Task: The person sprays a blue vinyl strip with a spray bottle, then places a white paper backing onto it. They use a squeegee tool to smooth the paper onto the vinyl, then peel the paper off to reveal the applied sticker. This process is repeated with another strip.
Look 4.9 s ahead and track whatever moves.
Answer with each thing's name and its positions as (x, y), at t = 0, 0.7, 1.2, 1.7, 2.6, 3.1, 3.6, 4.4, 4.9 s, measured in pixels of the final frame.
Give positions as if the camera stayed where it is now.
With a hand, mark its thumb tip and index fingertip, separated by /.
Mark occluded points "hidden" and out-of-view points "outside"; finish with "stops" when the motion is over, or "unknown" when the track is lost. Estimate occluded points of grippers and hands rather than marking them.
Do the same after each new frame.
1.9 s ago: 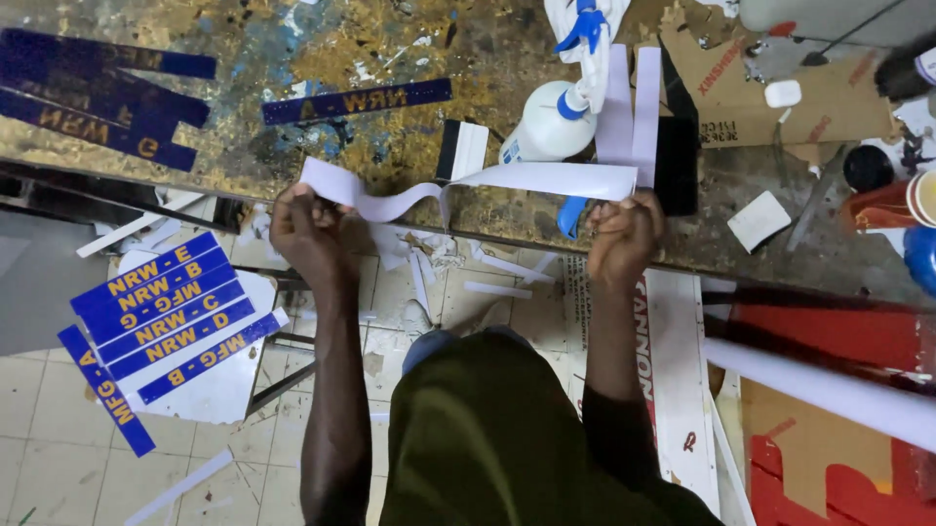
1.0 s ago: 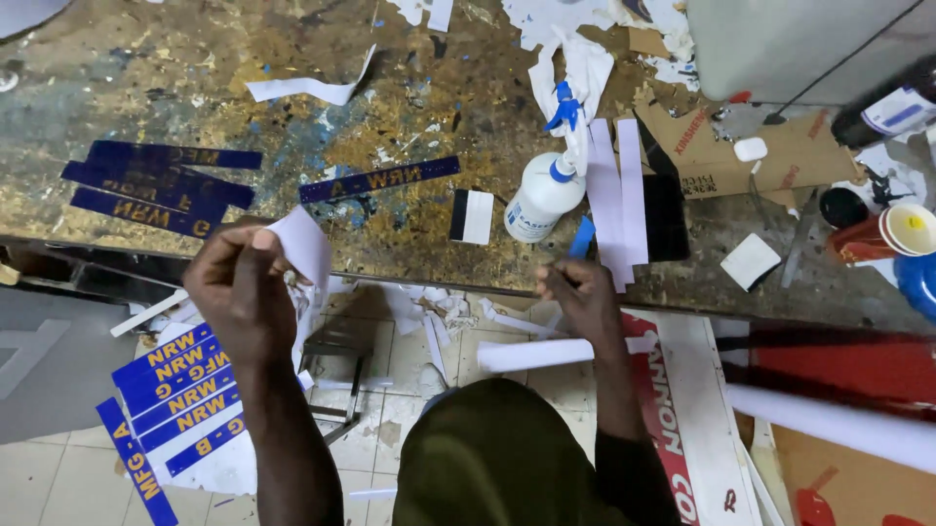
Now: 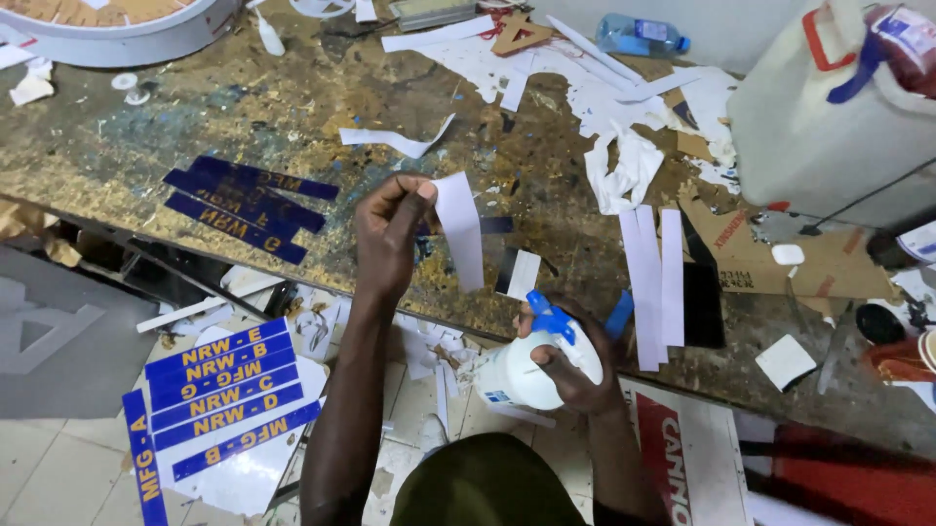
white vinyl strip: (461, 229) (393, 223) (353, 223) (342, 218) (342, 193) (381, 203) (403, 192) (428, 199) (347, 216)
white spray bottle with blue trigger: (529, 371) (486, 403) (485, 395) (483, 396) (474, 379) (486, 331) (587, 283) (613, 245) (613, 245)
left hand: (428, 186)/(440, 200) (351, 177)/(356, 178) (309, 185)/(320, 168) (303, 184)/(318, 164) (294, 155)/(306, 136) (335, 145)/(345, 158) (372, 147)/(379, 161) (388, 160)/(400, 142) (295, 200)/(303, 201)
right hand: (529, 352)/(526, 308) (504, 384)/(474, 350) (503, 377)/(477, 333) (491, 355)/(481, 340) (479, 318)/(451, 325) (533, 282)/(507, 270) (648, 236)/(652, 231) (525, 309)/(564, 259) (402, 311)/(431, 258)

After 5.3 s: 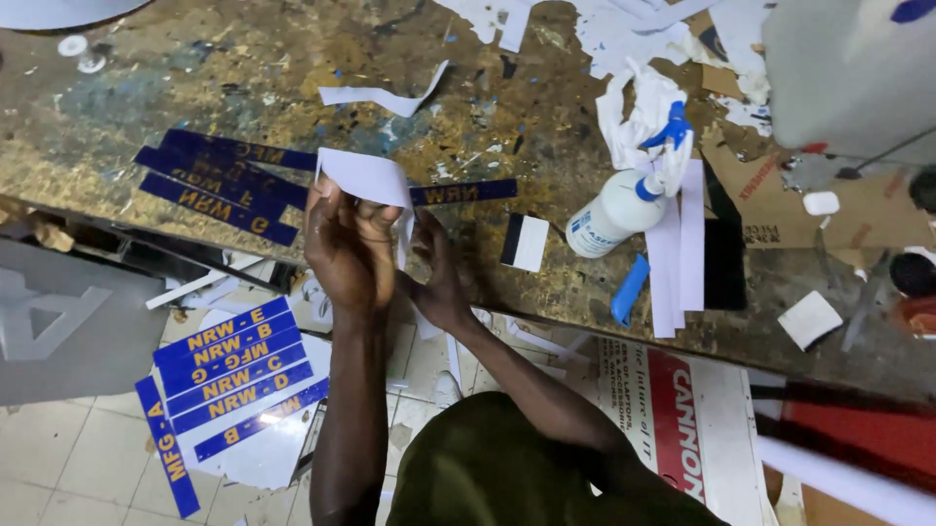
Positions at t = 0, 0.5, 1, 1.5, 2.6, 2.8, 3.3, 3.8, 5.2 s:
white vinyl strip: (386, 184) (380, 216) (362, 214) (415, 222) (444, 186) (444, 182) (432, 188) (434, 194) (433, 197)
left hand: (326, 190)/(342, 174) (255, 225)/(264, 216) (235, 203)/(241, 202) (316, 203)/(308, 181) (332, 193)/(332, 190) (339, 189)/(338, 188) (344, 195)/(340, 200) (349, 203)/(345, 205) (348, 204)/(342, 207)
right hand: (387, 273)/(423, 210) (469, 252)/(473, 239) (475, 217)/(484, 211) (498, 188)/(507, 187) (536, 184)/(547, 171) (535, 177)/(544, 168) (522, 173)/(530, 179) (523, 178)/(532, 181) (526, 180)/(532, 181)

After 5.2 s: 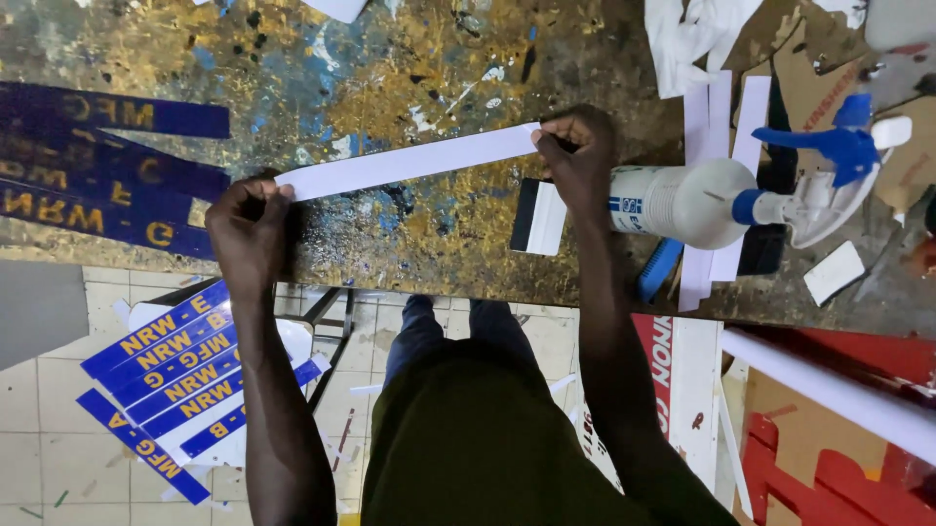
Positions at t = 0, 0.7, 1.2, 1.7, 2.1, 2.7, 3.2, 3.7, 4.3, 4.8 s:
left hand: (287, 184)/(279, 190) (288, 182)/(280, 186) (289, 185)/(280, 191) (290, 186)/(269, 181) (290, 186)/(272, 182) (339, 184)/(335, 166) (474, 176)/(481, 160) (476, 177)/(491, 163) (477, 180)/(503, 173) (483, 178)/(497, 172)
right hand: (538, 125)/(545, 123) (540, 123)/(544, 120) (545, 131)/(549, 125) (539, 138)/(547, 122) (542, 132)/(549, 117) (542, 131)/(550, 117) (542, 132)/(545, 122) (541, 137)/(545, 127) (543, 138)/(547, 129) (532, 188)/(521, 162)

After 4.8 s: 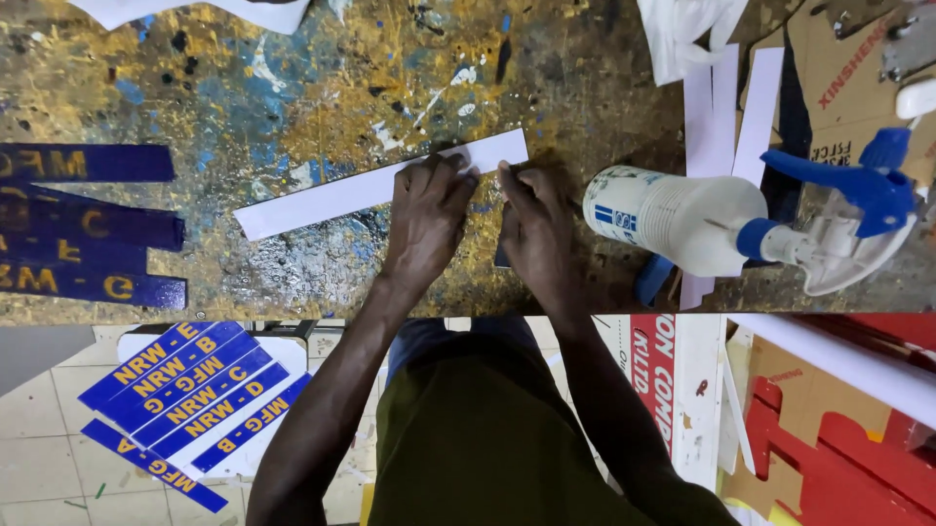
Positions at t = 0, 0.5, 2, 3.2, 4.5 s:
white squeegee with black edge: (503, 251) hidden (519, 242) (417, 141) (533, 125)
left hand: (461, 188)/(477, 180) (453, 201)/(469, 178) (371, 251)/(319, 199) (350, 245)/(316, 194) (355, 254)/(316, 202)
right hand: (515, 200)/(500, 173) (501, 198)/(482, 164) (493, 237)/(578, 183) (412, 193)/(436, 161) (518, 143)/(560, 106)

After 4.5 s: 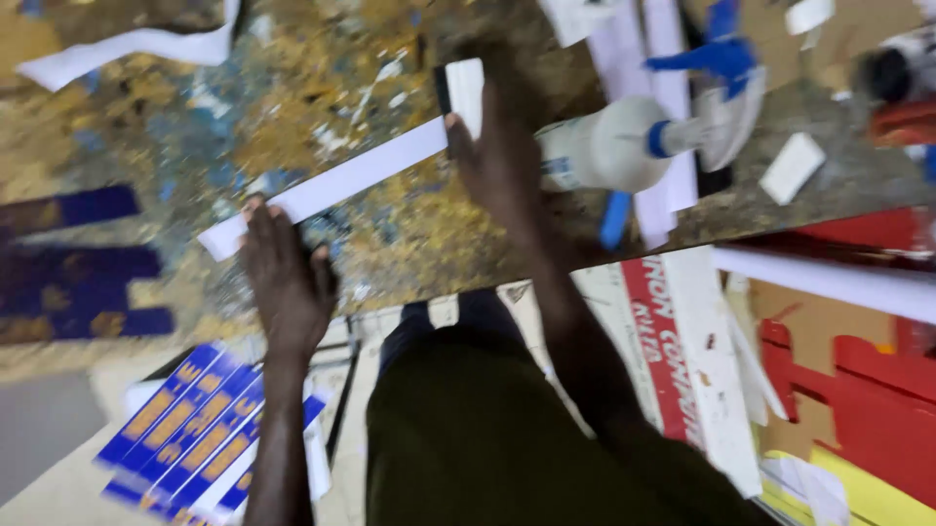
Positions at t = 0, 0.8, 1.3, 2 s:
white squeegee with black edge: (461, 96) (281, 190) (279, 176) (251, 196)
left hand: (322, 250)/(276, 207) (285, 259)/(242, 240) (279, 266)/(235, 247) (280, 270)/(240, 246)
right hand: (453, 118)/(485, 78) (273, 222)/(289, 182) (272, 201)/(285, 141) (245, 214)/(247, 143)

